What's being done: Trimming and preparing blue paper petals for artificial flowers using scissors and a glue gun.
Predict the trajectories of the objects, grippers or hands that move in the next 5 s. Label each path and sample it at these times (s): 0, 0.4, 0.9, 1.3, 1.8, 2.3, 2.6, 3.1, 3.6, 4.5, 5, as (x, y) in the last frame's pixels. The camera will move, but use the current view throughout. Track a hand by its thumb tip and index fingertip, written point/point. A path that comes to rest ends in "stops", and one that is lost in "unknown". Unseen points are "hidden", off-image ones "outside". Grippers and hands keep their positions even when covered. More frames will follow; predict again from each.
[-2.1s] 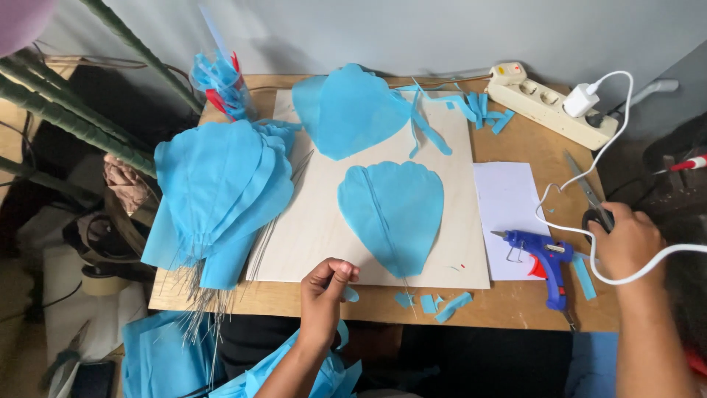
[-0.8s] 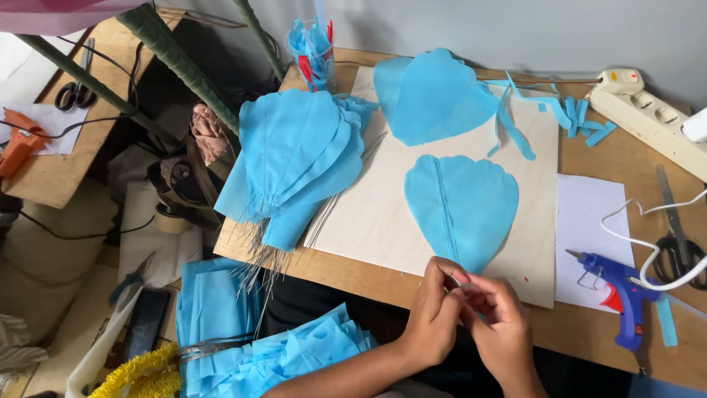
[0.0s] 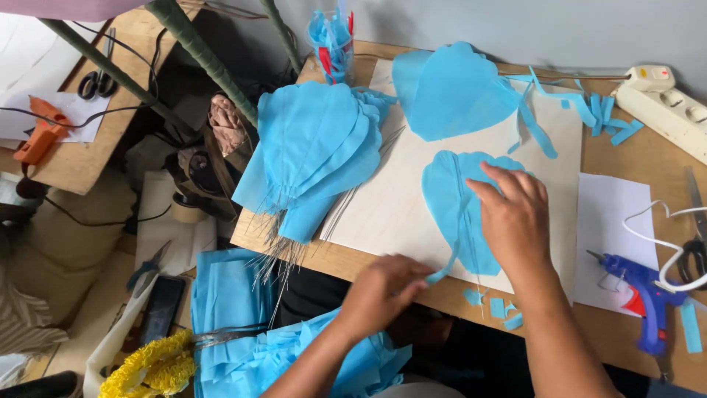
thin floral wire: hidden hidden (338, 201) (337, 208) (460, 176) (473, 204) (469, 183) (466, 183) (464, 195) (469, 208) (462, 226)
left hand: (426, 284)/(432, 270) (335, 233)/(333, 223) (326, 230)/(322, 214) (315, 241)/(312, 230) (462, 253)/(463, 237) (505, 262)/(505, 254) (507, 266)/(506, 256) (504, 265)/(503, 257) (482, 226)/(482, 218) (474, 212)/(473, 204) (446, 187)/(445, 177)
right hand: (489, 190)/(468, 185) (449, 236)/(446, 225) (475, 251)/(470, 242) (473, 258)/(464, 249) (475, 272)/(468, 268) (514, 286)/(512, 287) (516, 283)/(513, 286) (514, 280)/(510, 284) (517, 287)/(512, 289) (512, 305)/(511, 304) (513, 313)/(514, 315)

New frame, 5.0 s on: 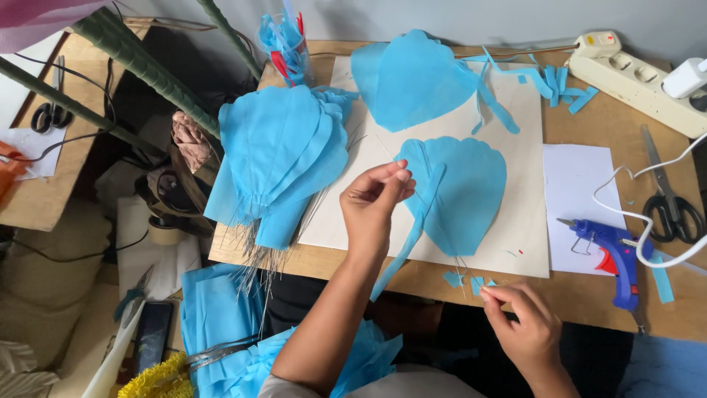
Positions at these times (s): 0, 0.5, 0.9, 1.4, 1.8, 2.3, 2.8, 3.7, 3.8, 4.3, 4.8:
thin floral wire: (425, 210) (437, 227) (438, 234) (441, 241) (444, 251) (440, 244) (436, 241) (431, 234) (430, 234) (422, 237) (416, 237)
left hand: (402, 174)/(402, 165) (405, 178)/(403, 173) (402, 177)/(403, 172) (399, 174)/(400, 170) (396, 171)/(397, 167) (394, 172)/(394, 170) (409, 189)/(408, 178) (424, 220)/(421, 214) (424, 219)/(421, 213) (396, 201)/(395, 193) (381, 187)/(381, 179)
right hand: (486, 288)/(486, 290) (489, 306)/(491, 309) (490, 315)/(489, 317) (492, 323)/(492, 321) (499, 334)/(495, 339) (500, 337)/(501, 350) (494, 334)/(491, 340) (483, 323)/(486, 341) (483, 323)/(483, 334) (482, 334)/(483, 345) (474, 331)/(478, 344)

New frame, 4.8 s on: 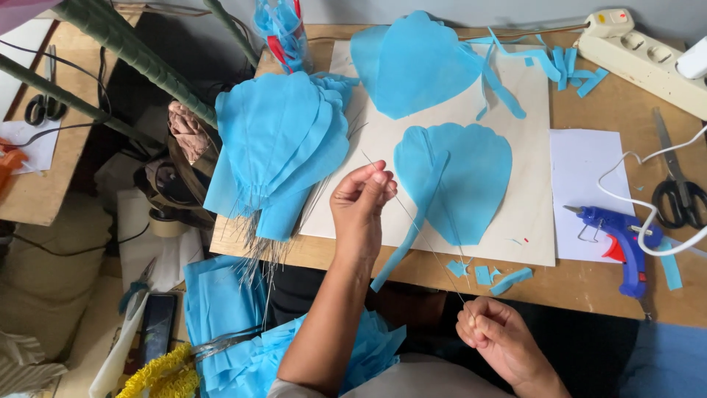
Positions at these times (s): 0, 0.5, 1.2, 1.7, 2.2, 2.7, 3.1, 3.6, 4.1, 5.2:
thin floral wire: (418, 226) (431, 223) (521, 227) (500, 195) (487, 204) (484, 198) stops
left hand: (381, 175)/(381, 167) (420, 203)/(422, 200) (421, 204)/(419, 179) (455, 233)/(463, 189) (478, 211)/(472, 163) (480, 198)/(475, 152) stops
right hand: (476, 320)/(481, 333) (483, 315)/(487, 330) (527, 295)/(526, 290) (522, 289)/(521, 290) (507, 282)/(508, 282) (505, 278)/(503, 277) (508, 280)/(507, 278) (504, 275)/(503, 275) (501, 276)/(498, 275) (485, 281)/(484, 265)

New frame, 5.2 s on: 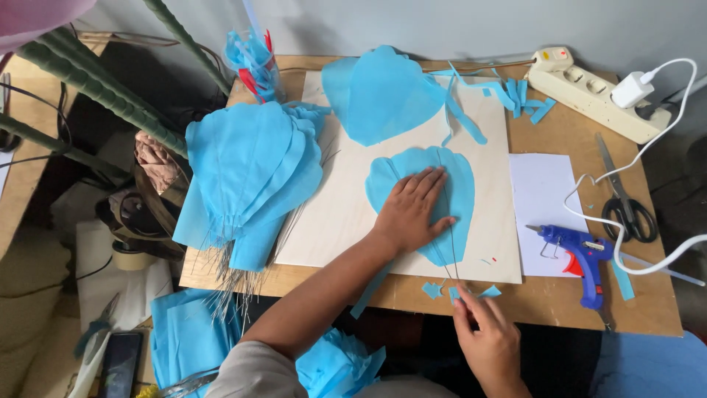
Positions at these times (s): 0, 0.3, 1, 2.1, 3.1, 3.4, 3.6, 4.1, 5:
thin floral wire: (451, 221) (449, 219) (450, 217) (442, 227) (446, 224) (435, 232) (432, 233) (508, 229) (469, 225)
left hand: (454, 219)/(444, 174) (453, 217)/(444, 174) (453, 216)/(444, 172) (408, 171)/(424, 171) (437, 215)/(446, 216) (401, 184)/(408, 185) (398, 182)/(410, 183) (440, 212)/(446, 194) (455, 225)/(444, 178)
right hand: (460, 301)/(458, 285) (461, 299)/(457, 286) (460, 299)/(460, 282) (487, 321)/(482, 312) (488, 318)/(483, 308) (489, 318)/(484, 308) (485, 319)/(481, 312) (512, 304)/(511, 300) (490, 295)/(488, 291)

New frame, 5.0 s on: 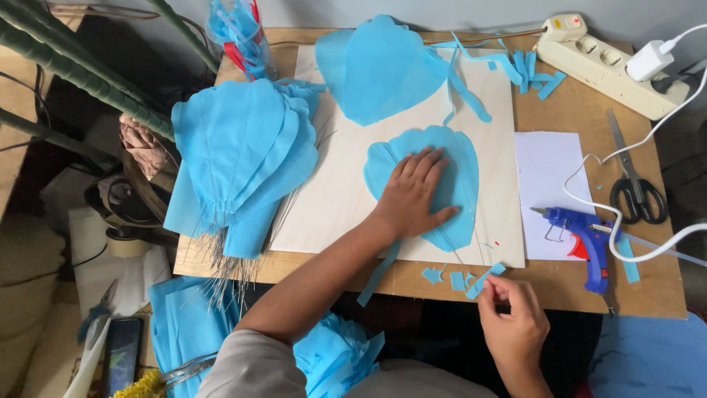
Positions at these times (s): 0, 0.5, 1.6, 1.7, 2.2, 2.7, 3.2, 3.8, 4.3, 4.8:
thin floral wire: (472, 210) (463, 205) (458, 204) (458, 204) (457, 204) (457, 206) (455, 201) stops
blue hot glue gun: (585, 228) (585, 228) (585, 228) (585, 228) (585, 228) (585, 228) (585, 228) (596, 230) (522, 155) (491, 137)
right hand: (492, 282)/(490, 278) (489, 282)/(487, 280) (486, 284)/(481, 281) (487, 284)/(482, 281) (483, 286)/(479, 285) (479, 286)/(475, 286) (598, 264)/(627, 254) (599, 264)/(611, 255) (534, 187)/(548, 180) (500, 163)/(519, 155)

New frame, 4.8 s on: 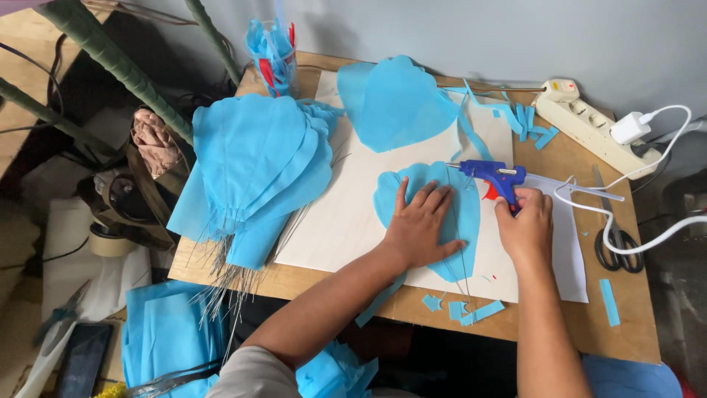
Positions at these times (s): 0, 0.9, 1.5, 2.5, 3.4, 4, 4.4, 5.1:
blue hot glue gun: (496, 177) (495, 171) (498, 178) (500, 179) (502, 185) (510, 192) (560, 248) (582, 268)
right hand: (501, 201)/(518, 196) (499, 196)/(516, 188) (504, 204)/(520, 196) (505, 204)/(521, 197) (507, 210)/(524, 203) (515, 221)/(531, 215) (560, 280)/(575, 274) (448, 294)/(433, 290)

